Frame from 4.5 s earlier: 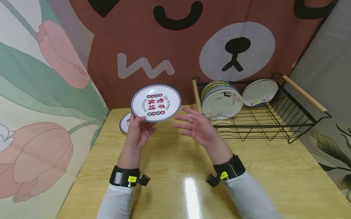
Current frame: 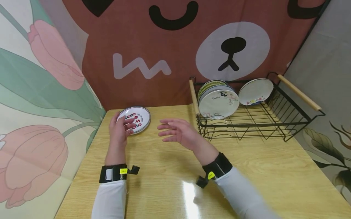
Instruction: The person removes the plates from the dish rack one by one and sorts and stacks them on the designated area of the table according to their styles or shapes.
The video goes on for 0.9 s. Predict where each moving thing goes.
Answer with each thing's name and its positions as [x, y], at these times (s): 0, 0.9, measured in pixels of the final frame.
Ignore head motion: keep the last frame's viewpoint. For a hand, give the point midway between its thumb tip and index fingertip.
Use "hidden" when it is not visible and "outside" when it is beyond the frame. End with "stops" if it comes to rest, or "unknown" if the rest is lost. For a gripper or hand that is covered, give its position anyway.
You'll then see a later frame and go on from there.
left hand: [123, 114] [173, 122]
right hand: [165, 123] [213, 77]

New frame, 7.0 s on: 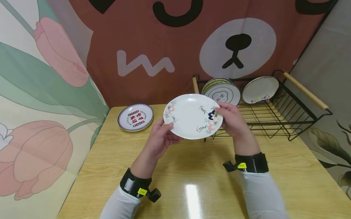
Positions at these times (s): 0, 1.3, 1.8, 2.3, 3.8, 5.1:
white plate with flowers and cartoon figure: [193, 116] [175, 107] [159, 102] [146, 105] [134, 116] [134, 116]
left hand: [175, 119] [162, 114] [149, 111] [139, 113] [128, 124] [127, 123]
right hand: [214, 105] [202, 105] [184, 108] [170, 118] [167, 131] [166, 133]

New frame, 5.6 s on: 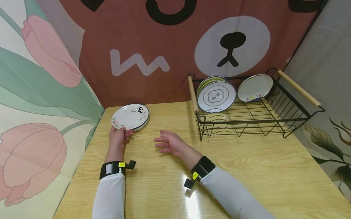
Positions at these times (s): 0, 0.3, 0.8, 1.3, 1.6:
left hand: [122, 125] [123, 126] [118, 125] [117, 110] [127, 106]
right hand: [162, 134] [161, 134] [160, 134] [166, 115] [185, 87]

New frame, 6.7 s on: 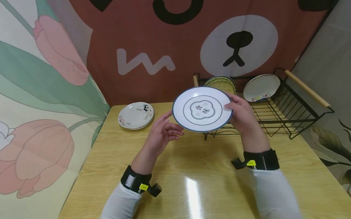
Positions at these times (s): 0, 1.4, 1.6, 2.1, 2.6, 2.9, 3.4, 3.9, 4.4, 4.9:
blue-rimmed white plate with black emblem: [202, 109] [192, 114] [191, 113] [181, 106] [162, 98] [154, 98] [141, 101] [134, 108] [134, 113] [134, 114]
left hand: [173, 114] [176, 116] [174, 116] [165, 111] [147, 105] [141, 105] [131, 110] [127, 115] [125, 119] [125, 120]
right hand: [224, 97] [214, 104] [215, 103] [207, 105] [188, 108] [177, 111] [173, 117] [172, 121] [171, 123] [171, 124]

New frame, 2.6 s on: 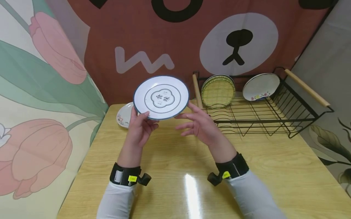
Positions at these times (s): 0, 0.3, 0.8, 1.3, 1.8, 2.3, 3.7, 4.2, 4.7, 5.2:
blue-rimmed white plate with black emblem: [161, 98] [153, 97] [140, 100] [133, 108] [133, 112] stops
left hand: [146, 105] [140, 105] [130, 109] [125, 115] [124, 118] [124, 120] [123, 121] [121, 121] [126, 111] [147, 108]
right hand: [187, 107] [176, 111] [173, 116] [171, 121] [170, 123] [170, 124] [169, 127] [168, 126] [174, 109] [206, 74]

